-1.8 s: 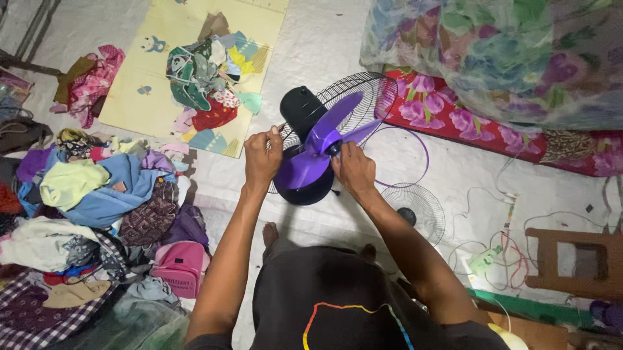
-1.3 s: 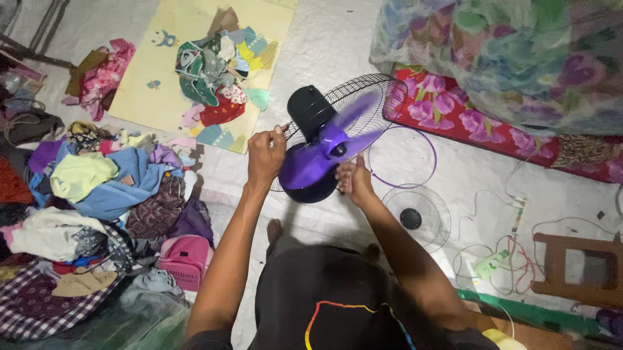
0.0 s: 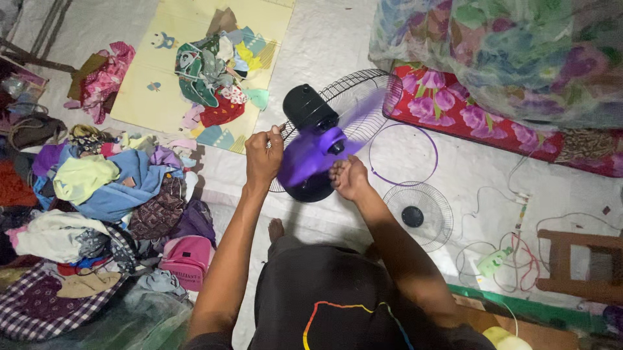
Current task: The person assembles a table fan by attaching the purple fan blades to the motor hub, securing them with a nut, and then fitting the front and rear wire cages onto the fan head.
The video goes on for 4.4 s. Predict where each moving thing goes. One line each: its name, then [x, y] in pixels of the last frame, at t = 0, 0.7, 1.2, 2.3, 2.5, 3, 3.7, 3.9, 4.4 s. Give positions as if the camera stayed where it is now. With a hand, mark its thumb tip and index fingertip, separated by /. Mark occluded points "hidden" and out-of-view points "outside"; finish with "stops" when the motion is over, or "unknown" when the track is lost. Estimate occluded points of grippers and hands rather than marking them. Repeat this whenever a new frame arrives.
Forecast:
black stand fan with purple blades: [323, 138] [324, 138] [323, 138] [296, 140] stops
left hand: [277, 130]/[277, 139] [280, 131]/[279, 139] [280, 129]/[277, 142] [346, 167]/[340, 150] [375, 204]/[370, 202] [323, 244]/[313, 238] [313, 258]/[305, 258] [296, 259]/[288, 256] [295, 259]/[288, 260]
right hand: [349, 151]/[335, 166] [357, 151]/[338, 164] [349, 161]/[339, 167] [400, 244]/[395, 243] [409, 243]/[404, 241] [411, 269]/[406, 270] [401, 253]/[401, 254] [401, 248]/[408, 250] [390, 235]/[396, 235]

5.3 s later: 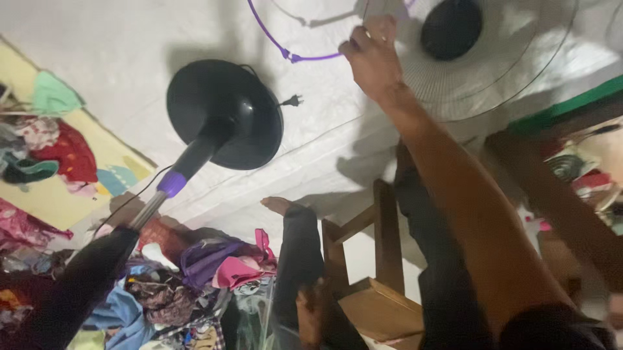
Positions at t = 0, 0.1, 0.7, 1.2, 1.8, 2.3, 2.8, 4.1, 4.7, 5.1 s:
purple plastic ring: [326, 19] [339, 14] outside outside outside outside outside outside outside outside
left hand: [321, 284]/[326, 290] [319, 285]/[319, 296] outside outside outside outside outside outside outside outside
right hand: [352, 46]/[344, 46] [366, 49]/[356, 51] outside unknown

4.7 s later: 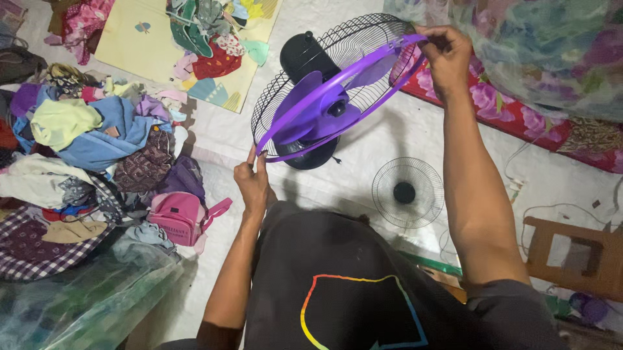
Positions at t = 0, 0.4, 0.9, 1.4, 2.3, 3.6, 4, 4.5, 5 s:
left hand: [263, 156]/[257, 151] [264, 155]/[258, 162] [261, 154]/[255, 176] [262, 153]/[257, 172] [261, 151]/[255, 140] [262, 147]/[256, 166] [259, 131]/[249, 118] [270, 118]/[266, 136] [274, 117]/[265, 137]
right hand: [419, 43]/[421, 34] [421, 42]/[421, 31] [417, 41]/[418, 31] [419, 42]/[418, 32] [422, 44]/[423, 35] [414, 36]/[415, 27] [411, 39]/[411, 29] [407, 39]/[410, 25] [350, 53]/[345, 31]

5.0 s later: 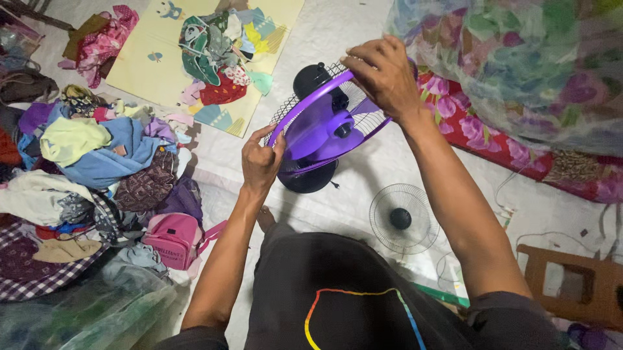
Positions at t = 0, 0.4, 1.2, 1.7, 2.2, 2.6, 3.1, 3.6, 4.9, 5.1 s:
black stand fan with purple blades: [331, 121] [331, 121] [338, 124] [335, 123] [343, 129] [341, 128] [345, 132] [342, 134] stops
purple plastic ring: [339, 117] [333, 132] [345, 123] [349, 122] [354, 129] [350, 125] [355, 124] [355, 123] stops
left hand: [280, 136]/[271, 155] [282, 136]/[281, 139] [285, 144]/[279, 133] [307, 131]/[301, 138] [379, 83]/[353, 88] [351, 86]/[351, 85] [350, 89]/[349, 87] [356, 88]/[356, 86] [361, 90]/[360, 87] [364, 89]/[362, 87]
right hand: [350, 79]/[345, 60] [348, 83]/[344, 67] [397, 73]/[398, 52] [397, 73]/[395, 63] [398, 76]/[398, 64] [401, 78]/[401, 63] [416, 97]/[417, 87] [395, 128]/[394, 125] [285, 180]/[284, 178] [279, 178]/[279, 174]

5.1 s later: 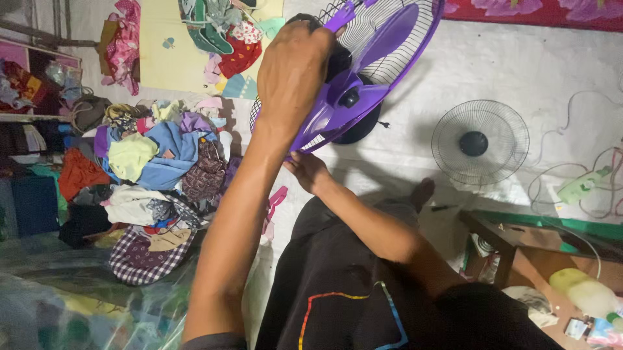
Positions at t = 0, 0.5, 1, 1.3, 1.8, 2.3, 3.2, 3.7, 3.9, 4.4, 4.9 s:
black stand fan with purple blades: [341, 86] [342, 84] [339, 80] [338, 78] [330, 73] [332, 75] [338, 59] [346, 54] [347, 51] [338, 58] [339, 67]
purple plastic ring: [349, 68] [352, 67] [346, 64] [344, 65] [329, 75] [326, 76] [338, 49] [341, 40] [342, 37] [333, 50] [331, 63]
left hand: [323, 47]/[320, 43] [303, 102]/[277, 84] [258, 140]/[247, 128] [257, 134]/[255, 142] [255, 130]/[259, 149] [253, 125]/[257, 142] [240, 83]/[236, 68] [238, 63]/[238, 42] [239, 57]/[238, 41] [239, 70]/[236, 44] [245, 80]/[239, 66]
right hand: [293, 153]/[292, 148] [290, 154]/[285, 154] [284, 152]/[278, 153] [307, 166]/[300, 165] [361, 4]/outside outside outside outside outside outside [412, 6]/outside

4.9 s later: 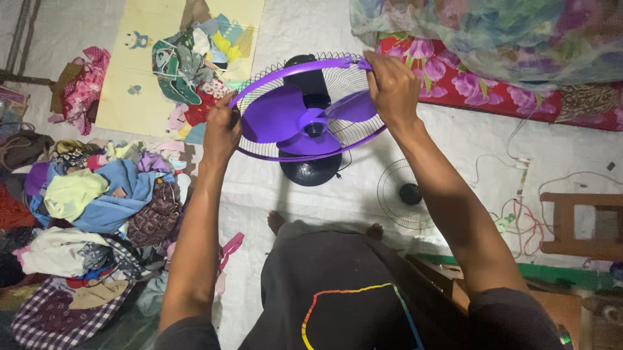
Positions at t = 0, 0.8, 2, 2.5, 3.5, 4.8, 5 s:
front wire fan cage: [410, 193] [410, 193] [410, 193] [410, 193] [410, 193] [406, 222] [419, 228]
left hand: [239, 114]/[236, 101] [249, 107]/[242, 107] [261, 166]/[228, 161] [311, 223]/[308, 221] [279, 243]/[276, 238] [292, 255]/[282, 258] [306, 246]/[300, 247]
right hand: [369, 69]/[367, 52] [376, 81]/[378, 70] [432, 165]/[436, 162] [422, 229]/[420, 225] [391, 223]/[390, 228] [424, 229]/[430, 216] [438, 234]/[434, 218]

